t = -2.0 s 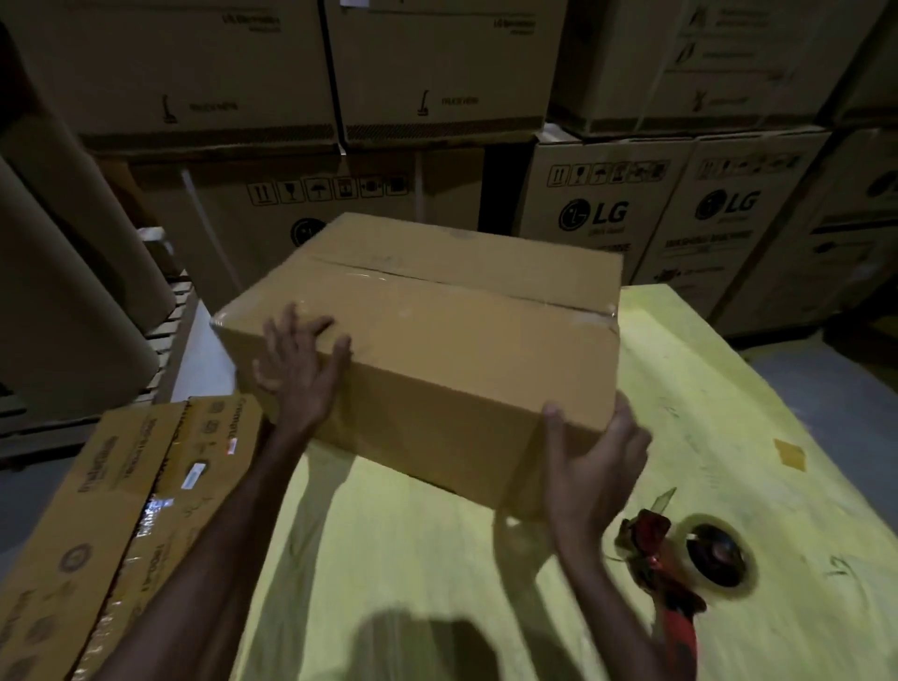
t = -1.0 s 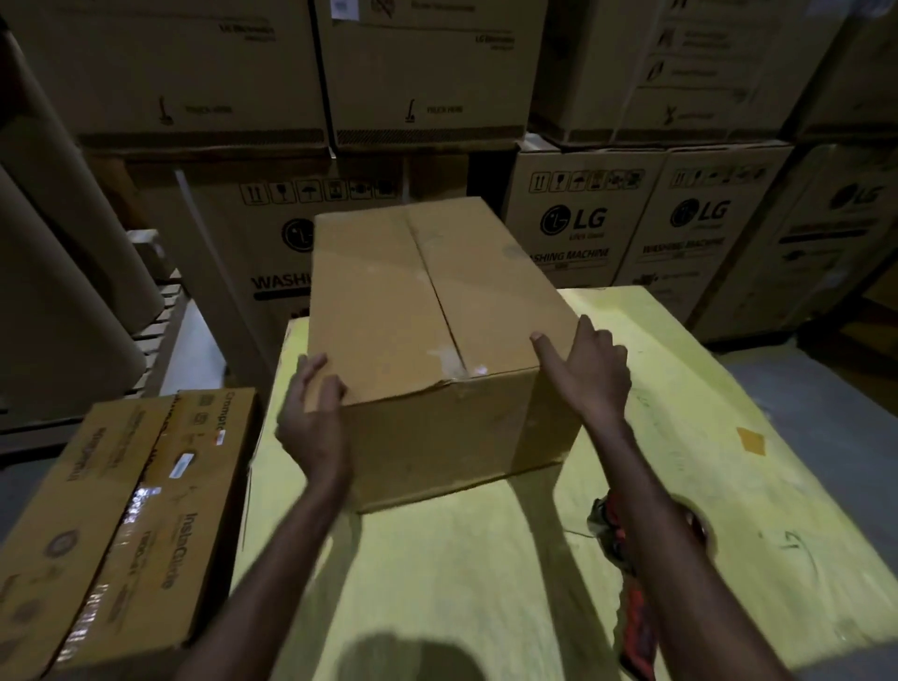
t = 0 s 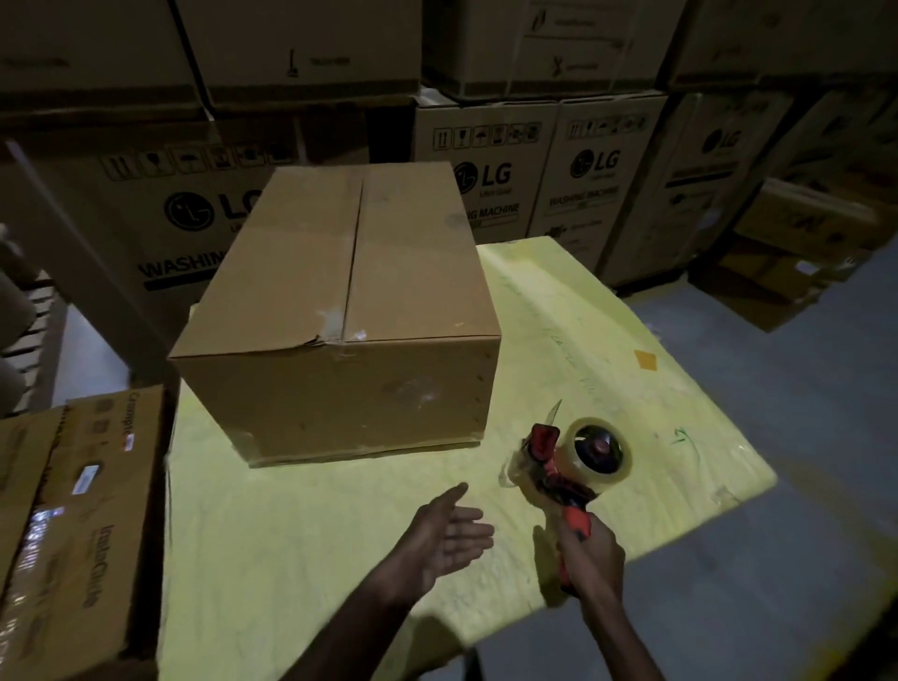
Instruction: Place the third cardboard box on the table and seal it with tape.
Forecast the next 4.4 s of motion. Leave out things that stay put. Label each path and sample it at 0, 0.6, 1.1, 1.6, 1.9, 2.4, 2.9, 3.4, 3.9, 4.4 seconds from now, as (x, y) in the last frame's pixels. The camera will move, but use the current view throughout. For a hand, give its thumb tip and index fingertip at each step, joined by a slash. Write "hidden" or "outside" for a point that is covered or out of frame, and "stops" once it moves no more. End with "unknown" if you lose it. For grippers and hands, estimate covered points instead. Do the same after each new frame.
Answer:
red tape dispenser with clear tape roll: (572, 470) (536, 502) (509, 457) (360, 328) (252, 267) (243, 261) (246, 275) (260, 284) (258, 288) (305, 283)
left hand: (472, 486)/(485, 523) (476, 503)/(491, 520) (430, 512)/(437, 483) (288, 390)/(287, 370) (203, 354)/(206, 304) (152, 340)/(110, 308) (165, 350)/(134, 325) (165, 359)/(138, 374) (257, 392)/(211, 335) (247, 384)/(202, 327)
right hand: (555, 518)/(558, 531) (582, 571)/(586, 548) (548, 518)/(560, 490) (433, 382)/(426, 344) (342, 312)/(341, 280) (331, 289)/(337, 270) (332, 304)/(337, 285) (336, 312)/(349, 295) (337, 318)/(339, 293) (390, 318)/(392, 297)

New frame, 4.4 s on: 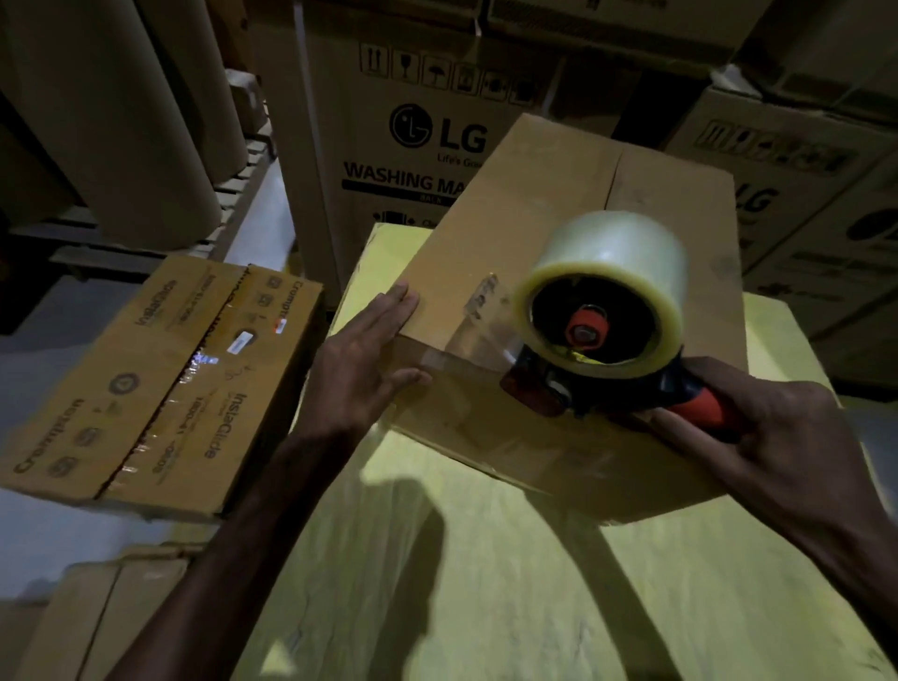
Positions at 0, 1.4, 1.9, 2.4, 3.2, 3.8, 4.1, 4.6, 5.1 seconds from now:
plain brown cardboard box: (575, 323) (617, 332) (610, 344) (591, 338) (570, 324) stops
red tape dispenser with clear tape roll: (596, 337) (722, 435) (741, 447) (857, 522) (730, 523) (640, 613) (671, 610) (681, 633) (678, 634)
left hand: (427, 370)/(411, 290) (593, 462)/(585, 386) (705, 501)/(657, 428) (692, 494)/(666, 416) (703, 482)/(736, 441) (689, 500)/(740, 444) (658, 535)/(746, 467) (704, 484)/(735, 442) (567, 460)/(578, 388)
right hand: (661, 413)/(656, 370) outside outside outside (799, 617)/(836, 595) outside/(707, 674) outside outside (698, 494)/(707, 416)

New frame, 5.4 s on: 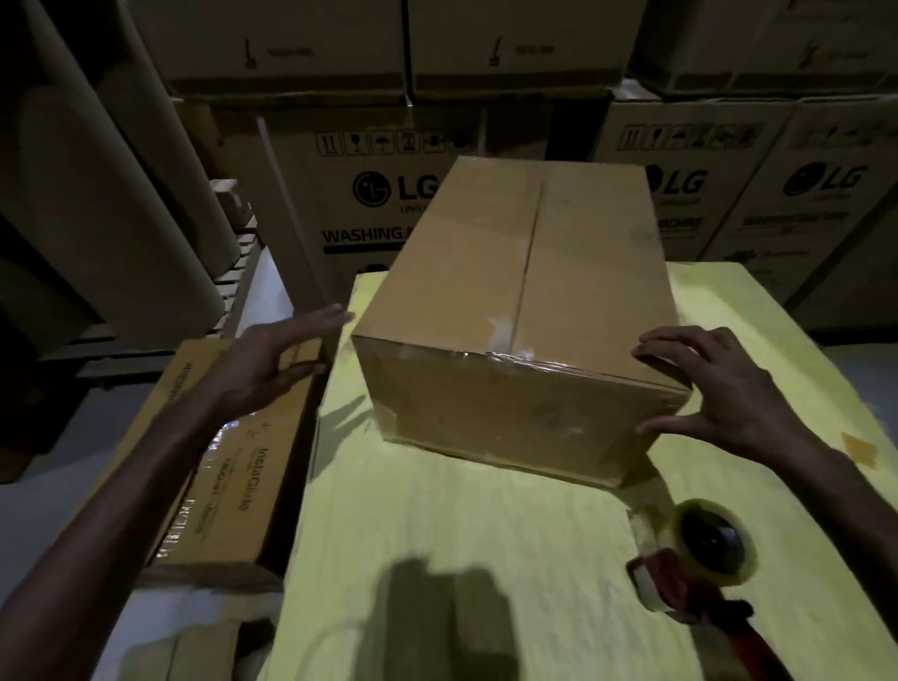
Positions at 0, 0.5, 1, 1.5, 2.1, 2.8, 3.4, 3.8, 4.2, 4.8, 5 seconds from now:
left hand: (319, 373)/(350, 314) (336, 348)/(386, 315) (376, 362)/(377, 327) (456, 378)/(480, 332) (512, 371)/(503, 344) (453, 361)/(475, 319) (402, 345)/(398, 333) (394, 353)/(404, 317) (354, 352)/(371, 327) (376, 289)/(383, 275) (393, 272)/(413, 293)
right hand: (642, 433)/(637, 348) (637, 435)/(638, 347) (634, 429)/(637, 349) (569, 412)/(551, 336) (513, 375)/(503, 326) (563, 386)/(544, 326) (648, 405)/(627, 343) (661, 419)/(632, 350) (668, 404)/(640, 352) (667, 328)/(673, 316) (634, 338)/(619, 356)

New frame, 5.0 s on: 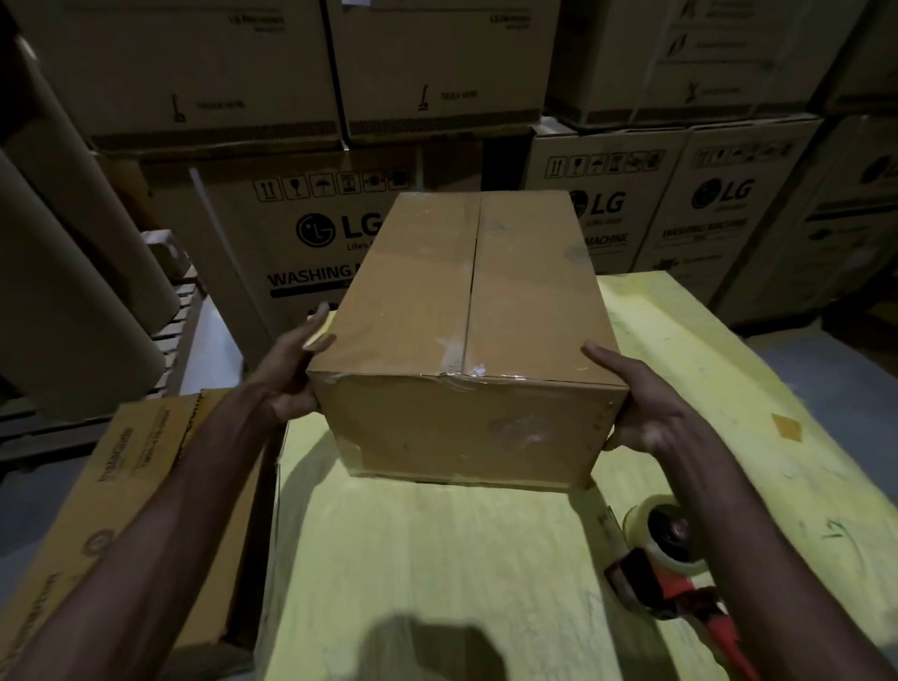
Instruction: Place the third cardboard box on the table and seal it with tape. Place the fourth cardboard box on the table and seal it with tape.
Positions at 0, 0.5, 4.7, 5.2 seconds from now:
plain brown cardboard box: (467, 337) (470, 331) (764, 414) (764, 414)
left hand: (343, 311)/(365, 329) (364, 352)/(369, 378) (850, 348)/(821, 340) (881, 435)/(844, 426)
right hand: (578, 350)/(567, 368) (585, 375)/(575, 388) unknown

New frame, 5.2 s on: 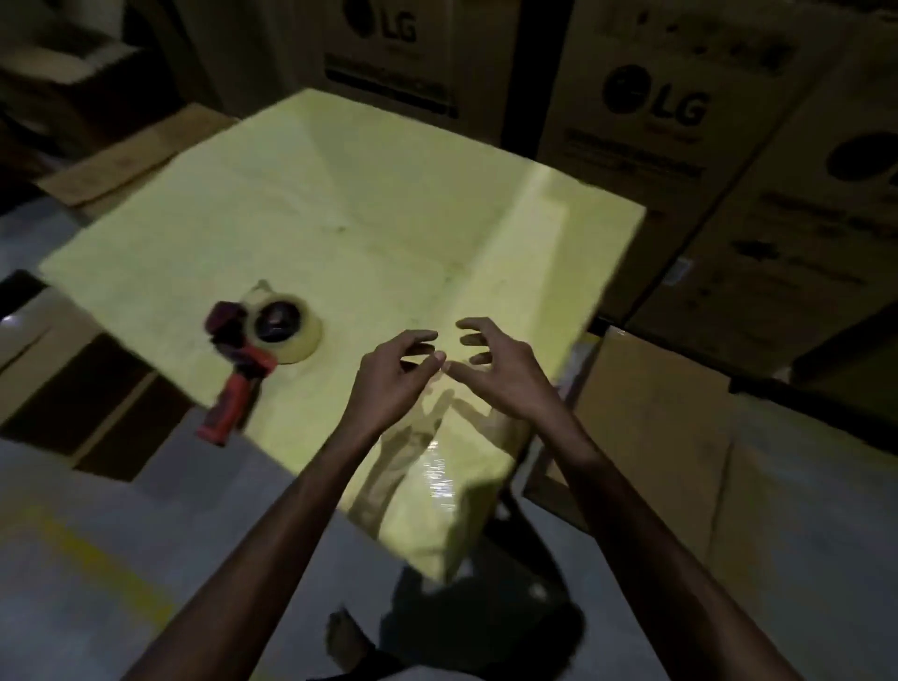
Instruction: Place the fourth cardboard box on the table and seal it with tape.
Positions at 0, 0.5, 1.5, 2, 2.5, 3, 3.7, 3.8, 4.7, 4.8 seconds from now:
Crompton InstaGlide printed cardboard box: (133, 161) (133, 161) (133, 161) (150, 156) (85, 107) outside (227, 93) (230, 93) (198, 85) (204, 88)
left hand: (442, 350)/(439, 331) (120, 295)/(130, 283) (51, 149)/(58, 151) (87, 167)/(83, 174) (38, 78)/(10, 92) outside (133, 62)/(129, 84) (135, 57)/(135, 80) (93, 85)/(150, 62) (107, 91)/(154, 63)
right hand: (445, 365)/(466, 327) (112, 295)/(143, 266) (71, 151)/(101, 168) (129, 191)/(173, 209) (94, 129)/(139, 150) outside/(58, 3) (197, 104)/(278, 121) (209, 94)/(290, 121) (188, 348)/(230, 348) (189, 357)/(224, 346)

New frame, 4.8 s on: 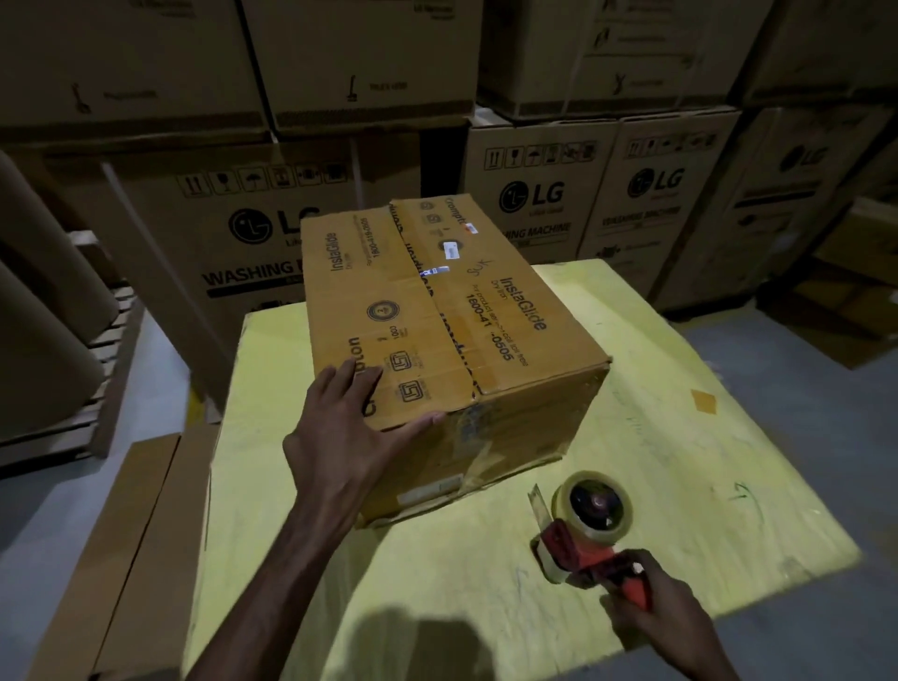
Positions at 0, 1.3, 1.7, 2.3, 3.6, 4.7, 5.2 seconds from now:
red tape dispenser with clear tape roll: (585, 538) (685, 392) (600, 346) (372, 188) (376, 198) (367, 204) (363, 203)
left hand: (440, 410)/(378, 361) (570, 450)/(594, 467) (511, 434)/(531, 425) (339, 227)/(340, 236) (336, 201)/(326, 214) (345, 220)/(341, 231) (343, 222)/(345, 231)
right hand: (605, 614)/(616, 569) (721, 470)/(759, 400) (640, 422)/(680, 332) (394, 238)/(412, 225) (381, 234)/(398, 226) (377, 240)/(398, 231) (375, 240)/(397, 234)

